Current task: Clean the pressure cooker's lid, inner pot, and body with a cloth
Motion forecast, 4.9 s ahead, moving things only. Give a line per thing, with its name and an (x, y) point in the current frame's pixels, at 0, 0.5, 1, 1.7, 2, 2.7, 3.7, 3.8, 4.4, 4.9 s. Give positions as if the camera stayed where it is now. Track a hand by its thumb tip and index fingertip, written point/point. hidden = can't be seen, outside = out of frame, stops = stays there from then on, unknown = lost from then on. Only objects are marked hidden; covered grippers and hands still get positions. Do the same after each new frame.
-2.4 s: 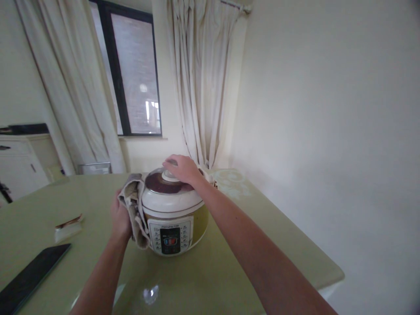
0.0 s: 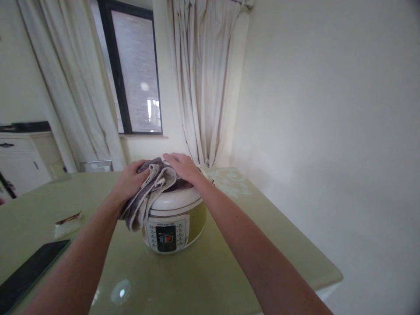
purple-gray cloth with cream trim: hidden (146, 194) (158, 206) (160, 204) (150, 194) (160, 204) (148, 181) (147, 193) (179, 206) (165, 244)
right hand: (162, 154)/(165, 166) (162, 153)/(164, 164) (163, 152)/(163, 163) (164, 150)/(163, 163) (164, 151)/(164, 163) (167, 148)/(164, 160) (169, 147)/(164, 159) (170, 146)/(164, 158) (166, 153)/(164, 162) (164, 157)/(163, 161)

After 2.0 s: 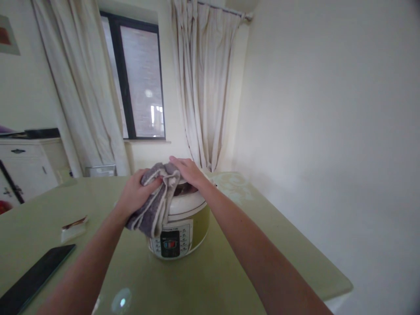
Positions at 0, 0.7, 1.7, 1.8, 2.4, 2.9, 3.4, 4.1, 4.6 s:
purple-gray cloth with cream trim: (155, 199) (164, 209) (152, 186) (152, 198) (183, 211) (169, 250) (142, 225) (157, 206) (154, 175)
left hand: (164, 178)/(159, 177) (177, 201)/(174, 188) (162, 169)/(158, 171) (164, 178)/(161, 177) (207, 224)/(208, 216) (174, 259)/(189, 253) (137, 216)/(132, 209) (166, 192)/(162, 181) (166, 167)/(163, 168)

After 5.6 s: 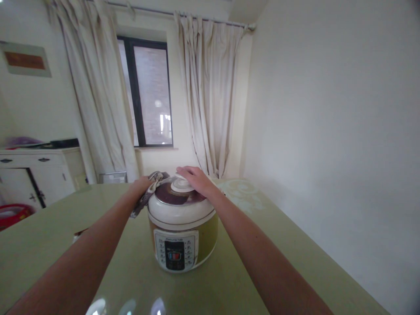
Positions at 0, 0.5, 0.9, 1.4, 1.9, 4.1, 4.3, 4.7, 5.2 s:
purple-gray cloth with cream trim: (148, 191) (145, 191) (143, 192) (140, 192) (143, 198) (165, 186) (169, 178) (163, 189) (195, 208)
right hand: (176, 168)/(177, 178) (176, 168)/(177, 178) (176, 168)/(176, 176) (176, 170)/(176, 175) (175, 171)/(176, 174) (192, 155)/(182, 163) (187, 158)/(181, 165) (184, 162)/(183, 169) (189, 158)/(182, 174)

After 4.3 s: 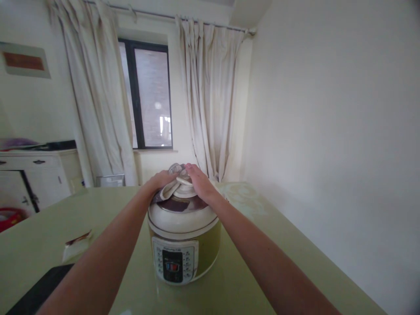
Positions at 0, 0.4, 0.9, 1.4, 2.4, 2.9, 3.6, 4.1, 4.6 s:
purple-gray cloth with cream trim: (169, 182) (161, 194) (196, 216) (202, 208) (164, 182) (159, 213) (150, 281) (193, 238) (181, 206)
left hand: (179, 173)/(173, 178) (173, 180)/(167, 184) (221, 220)/(215, 205) (232, 206)/(231, 200) (179, 176)/(175, 179) unknown
right hand: (187, 162)/(181, 169) (184, 166)/(183, 174) (189, 162)/(182, 178) (177, 189)/(187, 180) (172, 177)/(183, 177) (171, 179)/(182, 175) (175, 178)/(184, 175) (175, 180)/(184, 180) (193, 162)/(184, 175)

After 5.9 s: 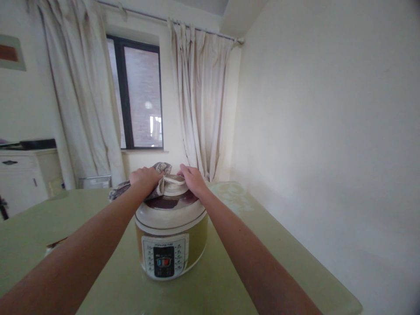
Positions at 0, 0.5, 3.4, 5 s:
purple-gray cloth with cream trim: (146, 183) (142, 186) (160, 203) (201, 181)
left hand: (167, 171)/(157, 175) (160, 172)/(150, 178) (182, 192)/(166, 188) (180, 178)/(181, 176)
right hand: (181, 165)/(176, 176) (180, 165)/(176, 176) (193, 157)/(183, 169) (195, 176)/(200, 169)

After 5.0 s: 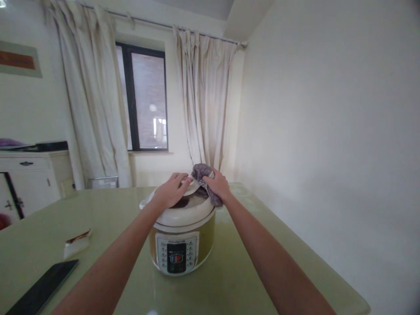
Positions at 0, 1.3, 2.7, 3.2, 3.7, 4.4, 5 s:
purple-gray cloth with cream trim: (208, 182) hidden (216, 235) (209, 221) (209, 216) (172, 215) (170, 188)
left hand: (189, 179)/(189, 178) (187, 178)/(190, 179) (186, 179)/(189, 180) (183, 176)/(188, 179) (180, 174)/(188, 176) (185, 200)/(172, 170) (175, 181)/(174, 175)

